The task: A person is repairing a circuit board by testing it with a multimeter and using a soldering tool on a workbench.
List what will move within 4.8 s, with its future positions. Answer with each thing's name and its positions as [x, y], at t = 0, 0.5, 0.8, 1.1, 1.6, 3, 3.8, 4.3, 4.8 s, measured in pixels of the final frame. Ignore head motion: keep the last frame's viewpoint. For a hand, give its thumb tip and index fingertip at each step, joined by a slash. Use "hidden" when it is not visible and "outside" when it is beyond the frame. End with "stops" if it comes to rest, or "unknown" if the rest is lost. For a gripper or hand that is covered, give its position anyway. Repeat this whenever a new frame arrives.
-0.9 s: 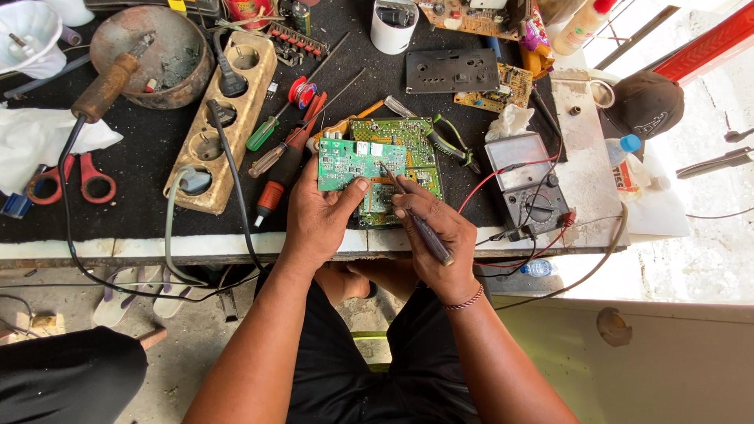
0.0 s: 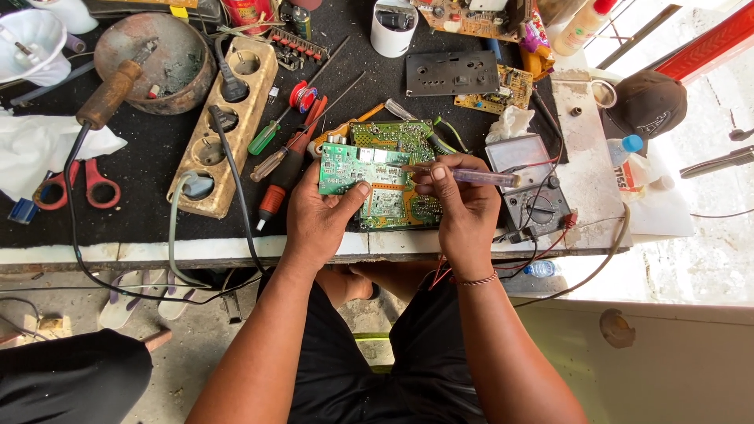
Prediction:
purple-handled screwdriver: [462, 175] [453, 170] [452, 172] [451, 172] [450, 171] [439, 175] [448, 177] stops
right hand: [440, 166]/[439, 162] [431, 165]/[432, 163] [430, 167]/[434, 164] [428, 169]/[434, 166] [426, 168]/[431, 164] [414, 177]/[420, 168] [423, 171]/[429, 166] stops

